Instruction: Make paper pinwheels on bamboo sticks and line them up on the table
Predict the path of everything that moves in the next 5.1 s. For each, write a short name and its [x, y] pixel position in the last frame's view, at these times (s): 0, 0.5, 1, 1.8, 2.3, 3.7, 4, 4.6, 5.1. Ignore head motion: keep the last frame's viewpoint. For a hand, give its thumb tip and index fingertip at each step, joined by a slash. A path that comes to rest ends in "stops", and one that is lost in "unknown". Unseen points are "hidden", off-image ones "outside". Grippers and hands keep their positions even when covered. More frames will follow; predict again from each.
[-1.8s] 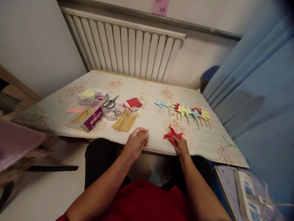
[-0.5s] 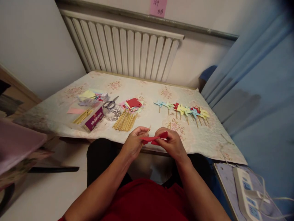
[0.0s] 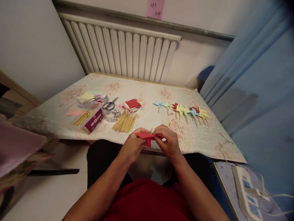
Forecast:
red paper pinwheel: [149, 137] [149, 136] [149, 136] [150, 137] [154, 136] [155, 135] [151, 130] [147, 127] [148, 128]
left hand: [150, 140]/[149, 134] [150, 140]/[149, 135] [150, 141]/[150, 136] [147, 138]/[150, 136] [147, 135]/[152, 136] [148, 148]/[146, 149] [149, 143]/[145, 146] [148, 144]/[145, 144] [148, 146]/[146, 145]
right hand: [155, 135]/[152, 137] [155, 135]/[152, 135] [155, 135]/[152, 135] [154, 135]/[153, 137] [154, 135]/[154, 136] [156, 135]/[157, 132] [164, 128]/[161, 129] [154, 144]/[151, 141] [157, 142]/[153, 138]

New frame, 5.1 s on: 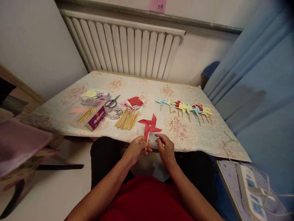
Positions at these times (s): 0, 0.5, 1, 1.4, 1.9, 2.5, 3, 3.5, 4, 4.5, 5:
right hand: [159, 140]/[155, 136] [160, 138]/[157, 134] [159, 137]/[158, 139] [164, 130]/[161, 136] [162, 130]/[163, 136] [159, 133]/[158, 136] [155, 137]/[155, 139] [149, 142]/[150, 144] [149, 143]/[151, 145] [147, 145]/[149, 144] [148, 146]/[149, 145]

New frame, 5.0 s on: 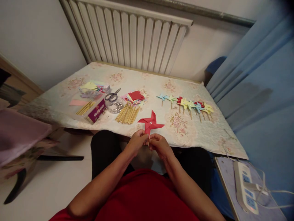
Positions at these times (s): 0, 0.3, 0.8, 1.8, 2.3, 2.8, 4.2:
red paper pinwheel: [151, 123] [151, 123] [151, 123] [151, 124] [150, 124] [153, 118] [165, 111]
bamboo stick: [149, 138] [149, 138] [149, 139] [150, 140] [150, 142] [152, 133] [167, 121]
left hand: [149, 135]/[146, 137] [149, 136]/[146, 137] [150, 134]/[146, 137] [151, 140]/[148, 139] [152, 140]/[149, 139] [152, 131]/[149, 132] [146, 121]/[145, 123]
right hand: [148, 141]/[149, 139] [148, 140]/[149, 139] [149, 141]/[149, 139] [150, 141]/[150, 140] [149, 141]/[150, 141] [152, 136]/[153, 137] [171, 123]/[168, 124]

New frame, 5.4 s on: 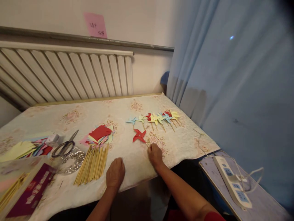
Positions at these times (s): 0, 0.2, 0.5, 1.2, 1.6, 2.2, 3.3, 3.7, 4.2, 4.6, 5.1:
red paper pinwheel: [140, 136] [143, 130] [146, 124] stops
bamboo stick: [147, 145] [149, 140] [150, 134] [150, 129] stops
left hand: [121, 162]/[121, 164] [122, 162]/[121, 164] [121, 162]/[122, 164] [122, 162]/[122, 165] [121, 162]/[122, 165] [121, 162]/[122, 165] [121, 165]/[123, 166] [122, 165]/[123, 166] [122, 164]/[123, 166] [117, 161]/[119, 164] [111, 158]/[112, 161]
right hand: [151, 148]/[151, 149] [152, 142]/[152, 144] [152, 137]/[152, 138] [151, 132]/[152, 133] [151, 132]/[152, 132] [149, 132]/[151, 132] [143, 156]/[143, 157] [141, 158]/[141, 158] [133, 154]/[134, 155] [126, 150]/[126, 150] [109, 137]/[108, 136]

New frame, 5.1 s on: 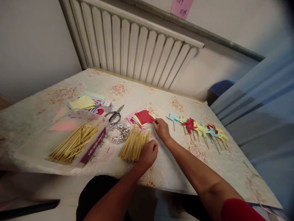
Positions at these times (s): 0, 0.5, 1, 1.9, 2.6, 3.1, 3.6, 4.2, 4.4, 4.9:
red paper square: [145, 117] [143, 116] [143, 117] [154, 112] [164, 128] [159, 136] [157, 138] [155, 138] [158, 141] [164, 137]
left hand: [155, 147]/[156, 149] [154, 146]/[156, 149] [154, 146]/[156, 149] [153, 145]/[155, 148] [154, 135]/[154, 134] [157, 138]/[158, 134] [157, 139]/[158, 134] [155, 138]/[157, 133] [158, 140]/[159, 136] [154, 138]/[153, 131]
right hand: [155, 123]/[153, 122] [147, 123]/[143, 119] [147, 119]/[145, 119] [160, 112]/[158, 111] [172, 123]/[173, 126] [165, 131]/[167, 133] [162, 132]/[164, 134] [158, 139]/[159, 137] [158, 140]/[158, 137] [165, 136]/[166, 133]

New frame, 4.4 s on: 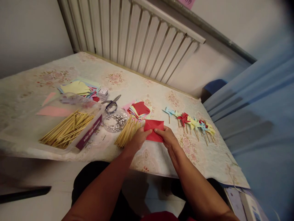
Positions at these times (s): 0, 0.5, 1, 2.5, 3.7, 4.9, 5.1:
red paper square: [154, 130] [160, 127] [162, 127] [158, 129] [157, 130] [157, 126] [155, 127]
left hand: [154, 129]/[155, 126] [151, 127]/[149, 121] [155, 132]/[158, 128] [154, 133]/[152, 133] [153, 133]/[151, 134] [154, 129]/[152, 125] [155, 130]/[154, 129]
right hand: [154, 129]/[154, 127] [161, 126]/[162, 124] [163, 125]/[164, 123] [157, 129]/[157, 128] [155, 131]/[156, 129] [156, 127]/[158, 125] [154, 127]/[156, 126]

